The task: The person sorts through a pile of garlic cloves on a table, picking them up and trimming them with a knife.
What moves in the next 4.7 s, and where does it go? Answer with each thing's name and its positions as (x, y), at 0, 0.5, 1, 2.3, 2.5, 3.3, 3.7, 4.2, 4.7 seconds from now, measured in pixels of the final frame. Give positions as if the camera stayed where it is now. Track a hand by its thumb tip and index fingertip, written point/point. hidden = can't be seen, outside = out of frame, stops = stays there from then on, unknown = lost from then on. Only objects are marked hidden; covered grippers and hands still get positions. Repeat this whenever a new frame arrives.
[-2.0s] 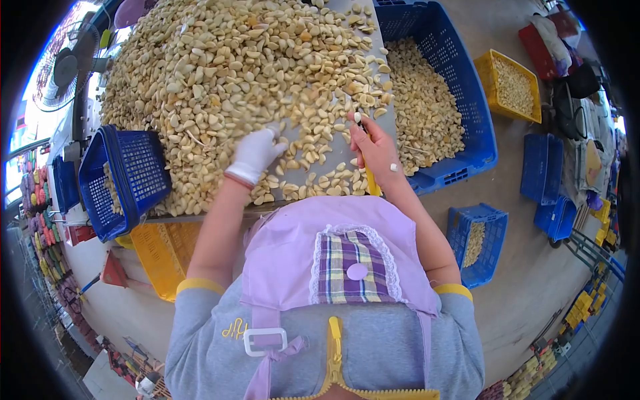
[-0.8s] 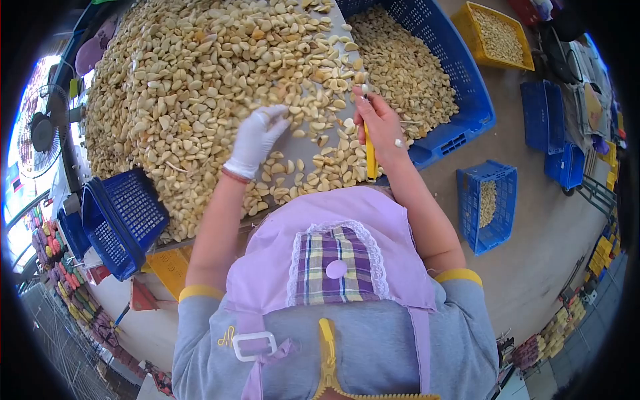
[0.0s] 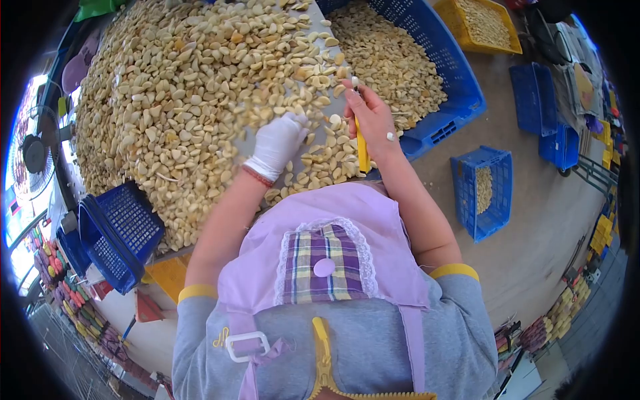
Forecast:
yellow utility knife: (361, 139) (345, 143) (421, 107) (307, 87) (334, 103) (315, 160) (322, 158) (325, 154) (339, 144)
handful of garlic cloves: (298, 122) (225, 118) (174, 114) (189, 148) (203, 146) (264, 139) (261, 139) (224, 154) (239, 152)
left hand: (307, 130)/(302, 125) (216, 106)/(227, 114) (181, 104)/(185, 94) (182, 130)/(189, 118) (198, 139)/(200, 130) (258, 148)/(256, 132) (261, 152)/(254, 139) (217, 156)/(226, 144) (282, 149)/(279, 138)
right hand: (349, 92)/(342, 85) (315, 144)/(311, 123) (387, 95)/(388, 79) (258, 83)/(268, 68) (287, 70)/(297, 58) (271, 162)/(259, 126) (283, 141)/(265, 123) (283, 127)/(268, 112) (302, 125)/(295, 106)

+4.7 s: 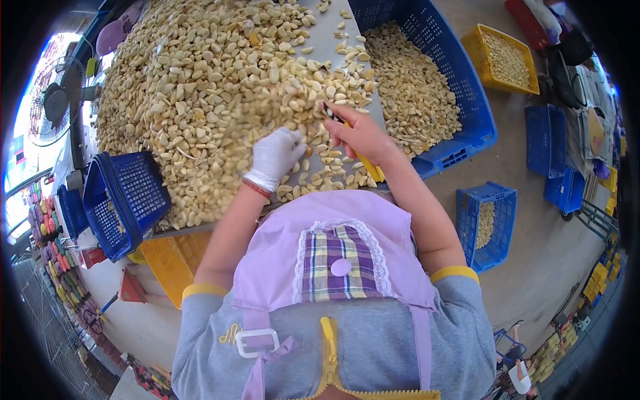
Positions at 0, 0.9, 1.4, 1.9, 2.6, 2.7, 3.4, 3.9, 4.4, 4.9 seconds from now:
yellow utility knife: (358, 151) (337, 158) (328, 156) (339, 157) (323, 158) stops
handful of garlic cloves: (268, 136) (293, 139) (291, 136) (197, 191) hidden hidden hidden hidden hidden hidden
left hand: (303, 147)/(302, 137) (289, 132)/(299, 131) (282, 137)/(292, 130) (185, 176)/(189, 173) (120, 211)/(112, 212) (120, 213)/(111, 213) (119, 211)/(113, 209) (121, 208)/(114, 207) (120, 211)/(113, 208) (260, 141)/(259, 133)
right hand: (328, 125)/(323, 108) (305, 144)/(294, 118) (298, 159)/(283, 118) (302, 141)/(297, 119) outside outside outside outside outside (266, 264)/(244, 259)

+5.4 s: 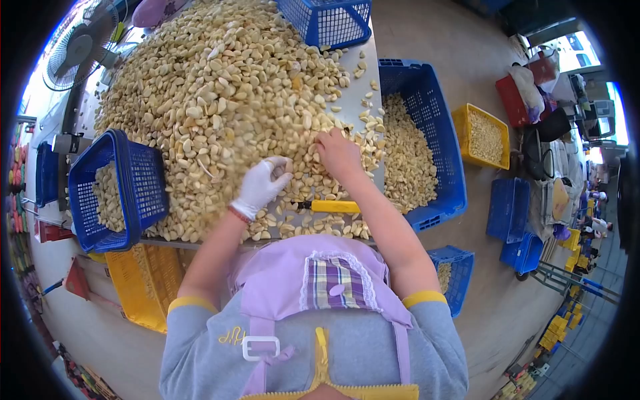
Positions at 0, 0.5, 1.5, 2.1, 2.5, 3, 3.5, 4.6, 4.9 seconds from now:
yellow utility knife: (331, 206) (331, 206) (326, 204) (392, 193) (365, 212) (365, 210) (365, 205) (382, 211) (395, 207)
handful of garlic cloves: hidden hidden hidden (282, 166) (328, 188) (339, 188) (333, 185) (347, 192) (355, 182)
left hand: (288, 175)/(288, 160) (295, 169)/(295, 137) (242, 153)/(240, 135) (281, 172)/(288, 165) (323, 194)/(325, 182) (339, 195)/(333, 185) (332, 186)/(331, 182) (351, 183)/(360, 183) (364, 171)/(366, 160)
right hand: (318, 148)/(319, 135) (325, 139)/(313, 143) (324, 211)/(324, 192) (397, 181)/(395, 165) (364, 194)/(355, 179) (346, 210)/(349, 178) (344, 202)/(351, 178) (375, 184)/(371, 170) (398, 175)/(392, 165)

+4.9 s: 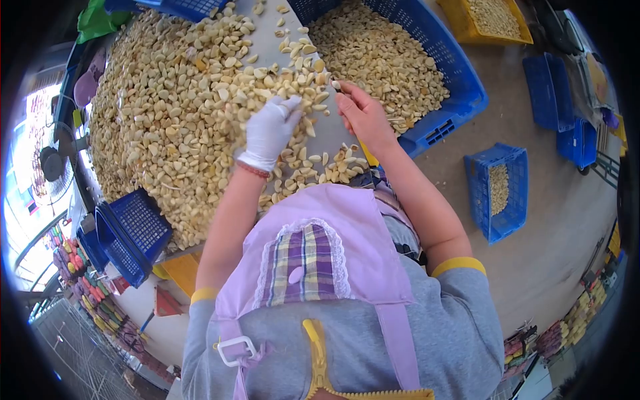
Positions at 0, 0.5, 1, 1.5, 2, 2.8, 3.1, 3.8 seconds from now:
yellow utility knife: (360, 136) (350, 136) (339, 143) (326, 142) (339, 151) (317, 147) (326, 147) (333, 150)
handful of garlic cloves: (268, 140) (291, 110) (298, 119) (292, 124) (228, 132) (279, 137) (226, 126) hidden
left hand: (299, 112)/(298, 98) (287, 115)/(290, 108) (292, 127)/(289, 117) (287, 131)/(285, 120) (216, 125)/(230, 118) (270, 140)/(271, 141) (212, 115)/(235, 108) (243, 79)/(242, 77)
right hand: (337, 98)/(333, 87) (319, 121)/(317, 102) (309, 124)/(307, 97) (300, 146)/(293, 108) (319, 114)/(307, 103) (287, 144)/(278, 119) (302, 125)/(292, 112) (311, 116)/(301, 109)

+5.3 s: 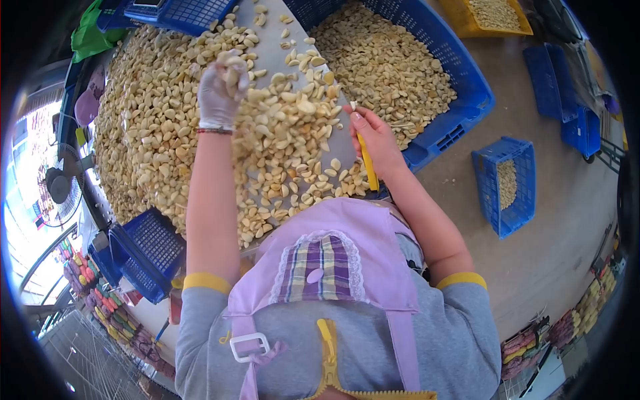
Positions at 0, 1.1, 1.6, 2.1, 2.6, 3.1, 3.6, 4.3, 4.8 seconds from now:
yellow utility knife: (366, 157) (376, 156) (380, 154) (370, 151) (383, 147) (379, 155) (385, 155) (359, 164) (356, 158)
handful of garlic cloves: (230, 72) hidden (271, 92) hidden hidden hidden hidden (316, 124) (306, 151)
left hand: (226, 60)/(237, 57) (296, 105)/(293, 96) (269, 75)/(284, 76) (358, 152)/(360, 142) (298, 140)/(303, 125) (306, 134)/(307, 127) (329, 118)/(320, 103) (315, 126)/(315, 125) (300, 149)/(314, 155)
right hand: (354, 116)/(343, 112) (367, 112)/(356, 107) (373, 111)/(363, 105) (356, 109)/(349, 106) (377, 103)/(367, 98) (369, 112)/(359, 108) (377, 111)/(366, 106) (336, 143)/(327, 121) (334, 146)/(324, 128)

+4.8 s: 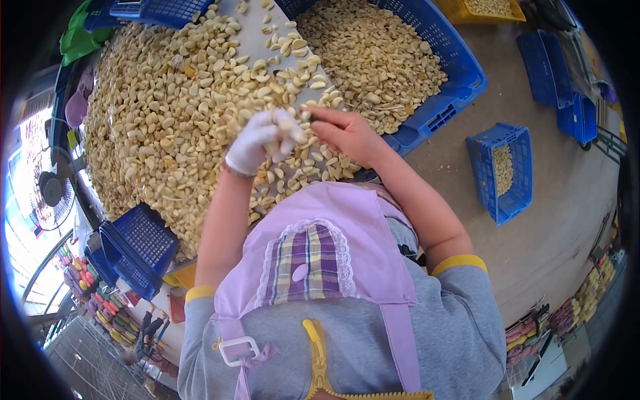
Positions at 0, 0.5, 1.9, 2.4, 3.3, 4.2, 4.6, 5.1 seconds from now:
yellow utility knife: (340, 137) (375, 126) (328, 152) (326, 152) (328, 153) (311, 154) (299, 149) (306, 154)
handful of garlic cloves: (285, 131) hidden (117, 274) hidden hidden hidden hidden hidden
pale garlic clove: hidden hidden hidden hidden (223, 107) (229, 115) (251, 124) hidden
left hand: (279, 128)/(294, 134) (306, 88)/(311, 90) (115, 268)/(111, 267) (192, 153)/(178, 137) (217, 107)/(222, 107) (225, 122)/(217, 102) (246, 135)/(205, 104) (205, 84)/(203, 76)
right hand: (316, 125)/(306, 108) (369, 83)/(358, 73) (304, 124)/(292, 108) (295, 115)/(288, 111) (299, 115)/(294, 114) (281, 132)/(276, 116) (264, 150)/(260, 115) (276, 132)/(270, 109)

